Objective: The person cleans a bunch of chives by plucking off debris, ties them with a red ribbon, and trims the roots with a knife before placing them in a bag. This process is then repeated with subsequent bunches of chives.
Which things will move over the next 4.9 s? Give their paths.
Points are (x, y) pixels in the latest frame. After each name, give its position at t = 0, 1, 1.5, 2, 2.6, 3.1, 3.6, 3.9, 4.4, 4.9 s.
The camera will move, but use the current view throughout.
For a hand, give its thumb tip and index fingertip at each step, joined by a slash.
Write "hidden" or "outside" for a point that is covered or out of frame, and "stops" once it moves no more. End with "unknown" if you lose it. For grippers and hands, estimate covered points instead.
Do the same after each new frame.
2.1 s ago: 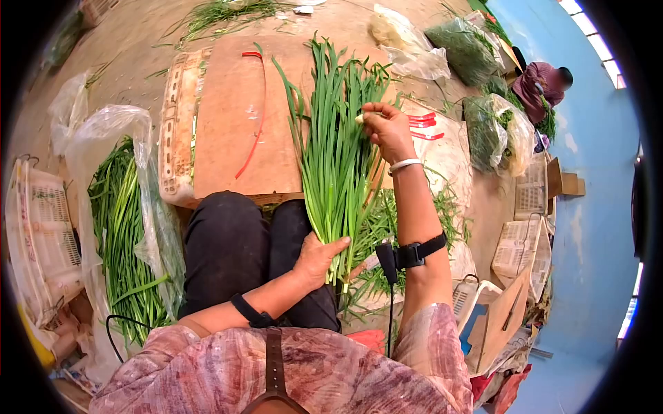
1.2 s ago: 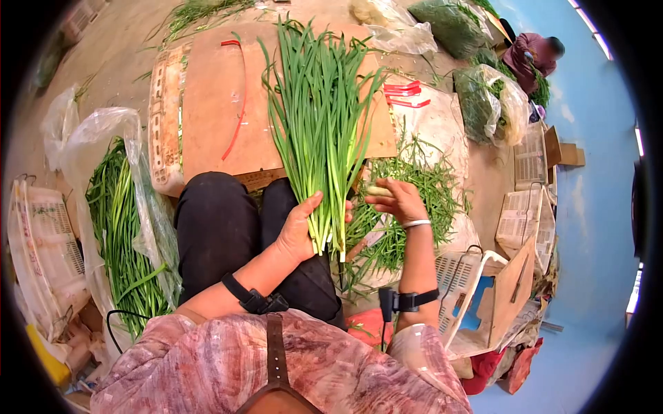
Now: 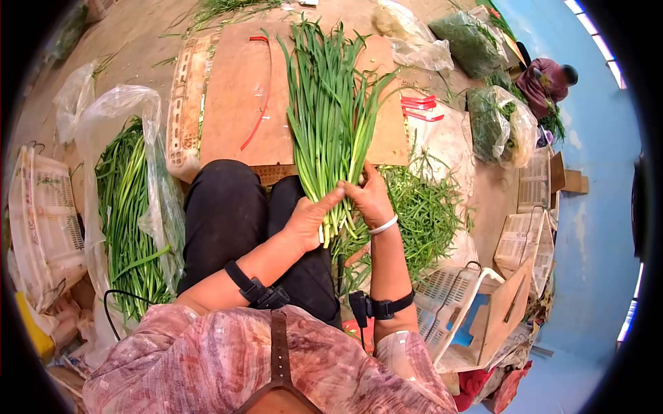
left hand: (337, 189)/(345, 184) (324, 179)/(338, 181) (331, 187)/(341, 185) (327, 185)/(346, 187) (336, 187)/(339, 181) (319, 183)/(342, 183) (313, 175)/(340, 175) (317, 178)/(341, 178) (312, 179)/(324, 189) (309, 176)/(332, 181)
right hand: (342, 179)/(350, 155) (343, 175)/(347, 165) (358, 172)/(367, 180) (384, 160)/(383, 166) (352, 168)/(349, 162) (371, 157)/(354, 155) (363, 163)/(355, 153) (363, 157)/(351, 157) (349, 168)/(344, 158) (342, 167)/(337, 164)

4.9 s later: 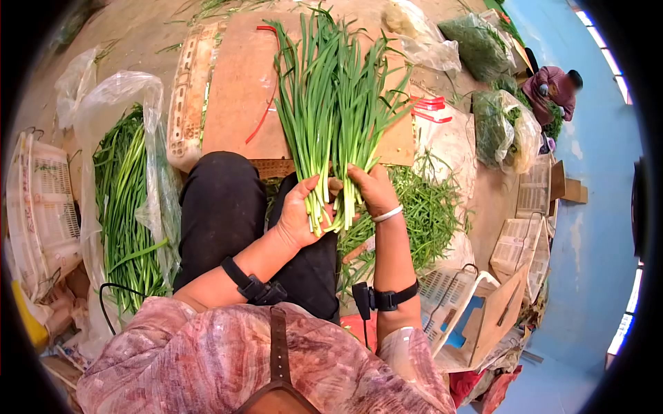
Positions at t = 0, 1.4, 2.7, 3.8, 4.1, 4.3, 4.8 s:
left hand: (315, 173)/(338, 180) (312, 170)/(337, 182) (325, 177)/(343, 188) (319, 179)/(344, 192) (320, 181)/(342, 193) (321, 180)/(339, 196) (323, 179)/(335, 196)
right hand: (349, 165)/(344, 162) (362, 148)/(365, 152) (336, 154)/(339, 150) (325, 122)/(322, 113) (325, 116)/(320, 115) (326, 119)/(328, 120) (387, 108)/(385, 110)

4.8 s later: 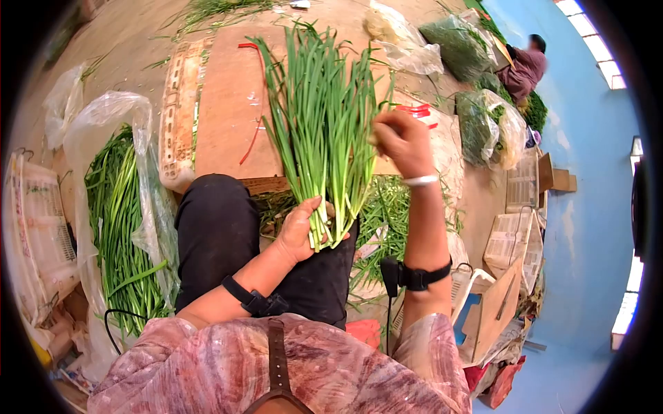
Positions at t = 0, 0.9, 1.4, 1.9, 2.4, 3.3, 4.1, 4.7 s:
bunch of green chives: (325, 137) (334, 141) (329, 160) (364, 163) (388, 57) (458, 82) (435, 108) (345, 121)
left hand: (316, 195)/(329, 210) (327, 178)/(341, 185) (335, 231)/(341, 232) (352, 210)/(355, 174) (386, 94)/(383, 56) (469, 112)/(446, 87) (387, 186)/(388, 141) (340, 169)/(363, 171)
right hand: (375, 122)/(374, 125) (380, 159)/(358, 170) (358, 168)/(322, 164) (350, 196)/(345, 165) (352, 95)/(365, 67) (422, 82)/(423, 75) (425, 90)/(420, 87) (390, 135)/(397, 126)

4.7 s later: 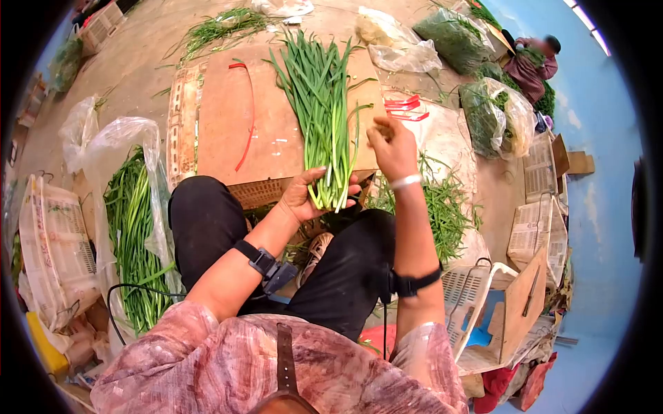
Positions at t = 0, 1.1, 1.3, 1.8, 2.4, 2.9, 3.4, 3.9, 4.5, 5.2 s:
left hand: (323, 164)/(349, 165) (321, 165)/(341, 167) (323, 165)/(343, 167) (325, 167)/(348, 169) (333, 171)/(349, 175) (335, 172)/(350, 175) (330, 171)/(350, 174) (327, 170)/(347, 172) (321, 171)/(344, 174) (333, 176)/(352, 172)
right hand: (370, 126)/(377, 117) (338, 184)/(344, 174) (331, 190)/(343, 185) (334, 187)/(350, 185) (344, 185)/(351, 185) (341, 181)/(349, 185) (349, 163)/(355, 164) (341, 175)/(342, 166) (336, 171)/(338, 168) (350, 160)/(352, 157)

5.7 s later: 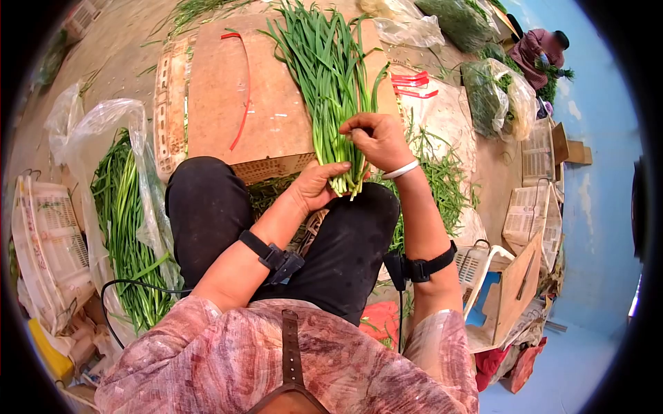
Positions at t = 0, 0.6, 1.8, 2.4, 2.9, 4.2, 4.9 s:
left hand: (348, 162)/(359, 150) (355, 173)/(357, 150) (337, 157)/(350, 159) (345, 162)/(350, 160) (332, 154)/(350, 155) (353, 168)/(355, 161) (351, 172)/(351, 168)
right hand: (353, 129)/(344, 126) (341, 139)/(344, 137) (356, 133)/(354, 128) (349, 145)/(349, 140) (360, 145)/(360, 142) (365, 94)/(366, 93) (372, 84)/(364, 82)

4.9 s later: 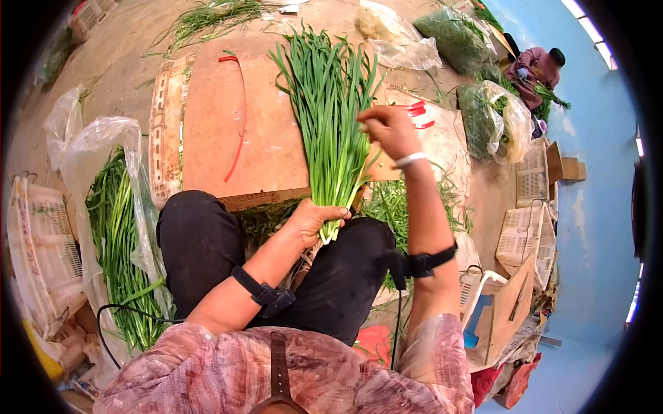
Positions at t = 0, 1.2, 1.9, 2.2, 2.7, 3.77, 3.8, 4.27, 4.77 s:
bunch of green chives: (331, 129) (330, 131) (336, 137) (338, 138) (341, 139) (341, 140) (339, 139) (336, 138) (334, 135)
left hand: (345, 208)/(344, 203) (342, 207)/(345, 204) (345, 201)/(358, 198) (351, 204)/(362, 202) (353, 204)/(365, 200) (345, 203)/(364, 199) stops
right hand: (369, 119)/(360, 116) (475, 108)/(469, 109) (372, 199)/(371, 197) (346, 225)/(354, 231) (360, 244)/(369, 247) (388, 180)/(383, 186) (378, 174)/(374, 180) (367, 193)/(367, 200) (451, 218)/(449, 215)

